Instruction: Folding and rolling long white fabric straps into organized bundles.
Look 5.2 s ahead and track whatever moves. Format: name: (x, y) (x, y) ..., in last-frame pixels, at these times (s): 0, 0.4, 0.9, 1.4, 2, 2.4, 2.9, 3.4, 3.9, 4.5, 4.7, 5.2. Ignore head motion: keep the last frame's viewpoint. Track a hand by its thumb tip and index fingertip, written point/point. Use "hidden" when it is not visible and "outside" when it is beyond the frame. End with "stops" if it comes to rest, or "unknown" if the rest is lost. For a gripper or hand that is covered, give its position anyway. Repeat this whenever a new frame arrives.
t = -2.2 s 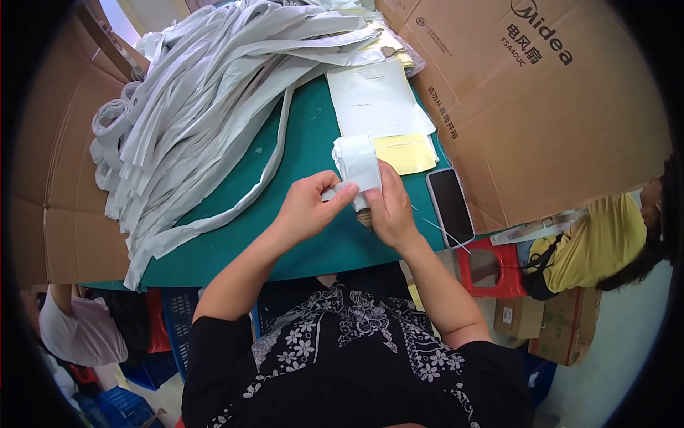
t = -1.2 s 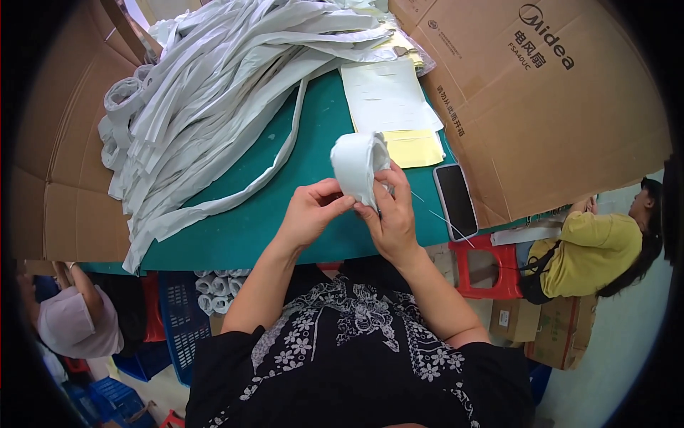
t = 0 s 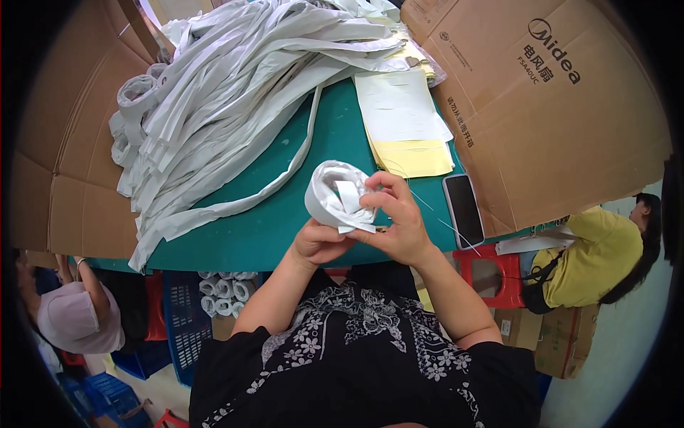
white paper-wrapped strap: (340, 195) (347, 194) (358, 240) (352, 270) (336, 250) (252, 177) (105, 104) (118, 134) stops
white paper-wrapped strap: (291, 171) (291, 171) (291, 171) (291, 171) (291, 171) (291, 171) (291, 171) (293, 181) (380, 177) (381, 192) (364, 187) (350, 198)
small white adhesive strip: (348, 196) (350, 189) (362, 235) hidden hidden hidden hidden hidden hidden hidden hidden hidden
left hand: (342, 234)/(358, 186) (337, 209)/(327, 189) (344, 251)/(351, 249) (334, 278)/(340, 274) (323, 257)/(325, 249) (244, 181)/(239, 155) (117, 119)/(120, 110) (283, 221)/(284, 218) (297, 262)/(297, 254) (317, 266)/(318, 256) (312, 275)/(313, 265) (309, 297)/(309, 299)
right hand: (353, 230)/(363, 203) (359, 230)/(364, 209) (360, 242)/(357, 227) (359, 269)/(350, 267) (342, 244)/(339, 254) (331, 193)/(316, 186) (289, 181)/(289, 165) (326, 151)/(325, 150) (371, 171)/(364, 175) (371, 186)/(358, 188) (364, 181)/(349, 184) (373, 161)/(356, 165)

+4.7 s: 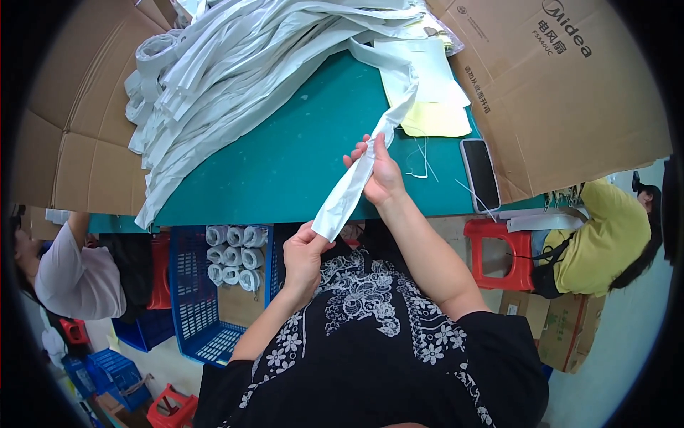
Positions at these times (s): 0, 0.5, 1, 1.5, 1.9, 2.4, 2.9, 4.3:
white paper-wrapped strap: (385, 128) (369, 140) (363, 131) (372, 146) (355, 144) (376, 158) (455, 171) (428, 166)
left hand: (325, 228)/(327, 219) (321, 251)/(321, 254) (328, 239)/(344, 234) (357, 245)/(364, 233) (358, 210)/(363, 222) (370, 150)/(380, 152) (411, 85)/(421, 88) (347, 80)/(346, 84)
right hand: (382, 135)/(367, 138) (391, 118)/(373, 121) (365, 123)/(353, 131) (367, 152)/(355, 151) (355, 200)/(343, 179) (386, 241)/(367, 223) (474, 295)/(462, 278) (480, 300)/(469, 290)

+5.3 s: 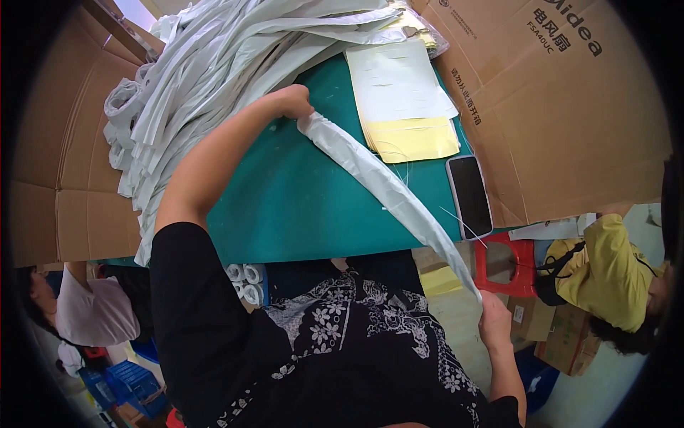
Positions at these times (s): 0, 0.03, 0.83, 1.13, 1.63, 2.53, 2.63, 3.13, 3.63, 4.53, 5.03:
white paper-wrapped strap: (395, 197) (393, 201) (381, 221) (365, 216) (369, 217) (376, 217) (375, 217) (391, 209) (364, 217) (373, 224) (364, 192)
scrap of white wrapping paper: hidden hidden hidden hidden hidden hidden hidden hidden hidden (465, 127) (554, 270)
left hand: (312, 117)/(307, 115) (311, 115)/(305, 113) (315, 78)/(307, 85) (357, 86)/(355, 92) (357, 95)/(353, 89) (359, 100)/(358, 98) (359, 100)/(359, 99) (346, 82)/(344, 81) (451, 135)/(455, 133) (463, 115)/(463, 114) (547, 278)/(555, 264)
right hand: (487, 308)/(482, 295) (485, 309)/(480, 297) (467, 339)/(442, 330) (448, 334)/(423, 324) (439, 335)/(420, 325) (442, 330)/(426, 317) (442, 330)/(426, 318) (434, 344)/(418, 335) (434, 330)/(415, 318) (431, 327)/(417, 312) (430, 329)/(417, 312)

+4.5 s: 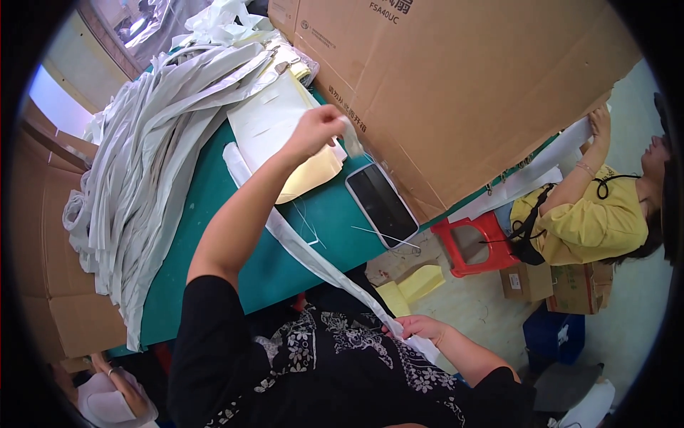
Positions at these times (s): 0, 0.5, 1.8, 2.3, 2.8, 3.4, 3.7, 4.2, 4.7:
white paper-wrapped strap: (310, 260) (288, 235) (304, 225) (265, 264) (283, 285) (272, 305) (260, 318) (262, 310) (260, 313)
scrap of white wrapping paper: (352, 139) (500, 243) hidden hidden hidden hidden hidden hidden hidden
left hand: (344, 129)/(346, 127) (493, 256)/(499, 236) (336, 333)/(343, 321) (297, 342)/(297, 334) (289, 305)/(275, 282) (274, 332)/(272, 321) (273, 348)/(266, 337) (243, 313)/(261, 311) (269, 334)/(269, 325)
right hand: (400, 338)/(382, 328) (401, 340)/(382, 328) (346, 295)/(333, 276) (286, 304)/(276, 290) (296, 297)/(285, 292) (278, 310)/(269, 311) (263, 321)/(246, 300) (266, 309)/(258, 304) (268, 318)/(255, 283)

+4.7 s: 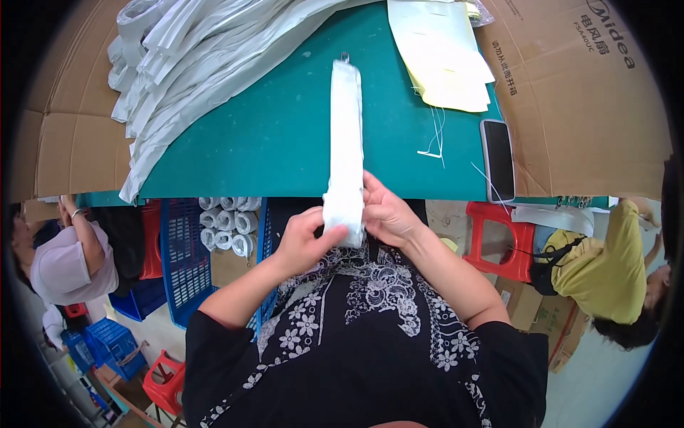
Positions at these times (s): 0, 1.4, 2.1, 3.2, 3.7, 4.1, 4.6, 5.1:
white paper-wrapped strap: (344, 203) (426, 135) (498, 86) (479, 79) (433, 105) (418, 119) (434, 111) (411, 102)
small white adhesive strip: hidden hidden (451, 88) hidden (412, 126) (389, 139) (412, 123) (410, 121)
left hand: (347, 232)/(348, 222) (433, 125)/(432, 124) (449, 83)/(439, 73) outside (419, 128)/(405, 133) (406, 140)/(386, 148) (397, 139)/(390, 124) (396, 150)/(403, 120)
right hand: (356, 212)/(346, 168) (429, 178)/(432, 154) (508, 99)/(502, 87) (471, 85)/(475, 76) (436, 128)/(434, 104) (421, 146)/(420, 114) (434, 127)/(425, 124) (403, 157)/(423, 132)

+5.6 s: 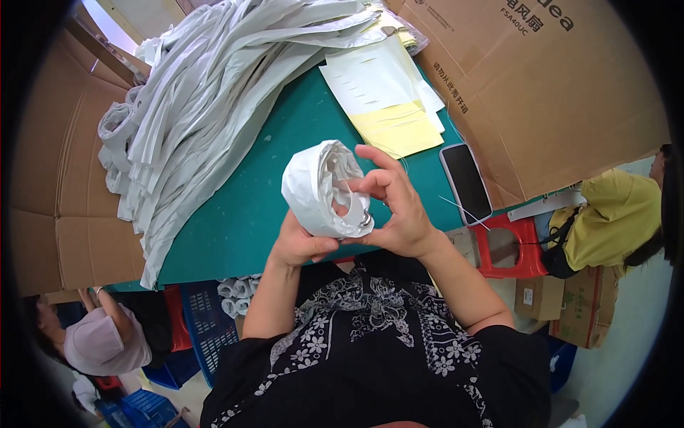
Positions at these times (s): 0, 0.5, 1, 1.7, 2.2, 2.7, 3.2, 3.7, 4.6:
white paper-wrapped strap: (326, 189) (343, 163) (345, 169) (365, 226) (369, 232) (353, 243) (321, 230) (75, 167) (95, 164)
white paper-wrapped strap: hidden hidden hidden hidden hidden hidden (221, 169) (221, 169) (251, 170)
small white adhesive strip: (348, 193) (354, 181) (359, 205) (362, 225) hidden hidden hidden hidden hidden
left hand: (338, 244)/(340, 187) (329, 199)/(310, 169) (345, 218)/(341, 206) (342, 247)/(360, 250) (350, 251)/(366, 240) (351, 228)/(350, 220) (331, 249)/(323, 204) (92, 178)/(73, 181) (249, 182)/(242, 179)
right hand: (345, 239)/(359, 191) (355, 212)/(356, 193) (368, 203)/(360, 190) (378, 227)/(367, 227) (374, 216)/(365, 222) (356, 206)/(346, 217) (330, 244)/(327, 220) (337, 188)/(335, 178) (301, 206)/(301, 202)

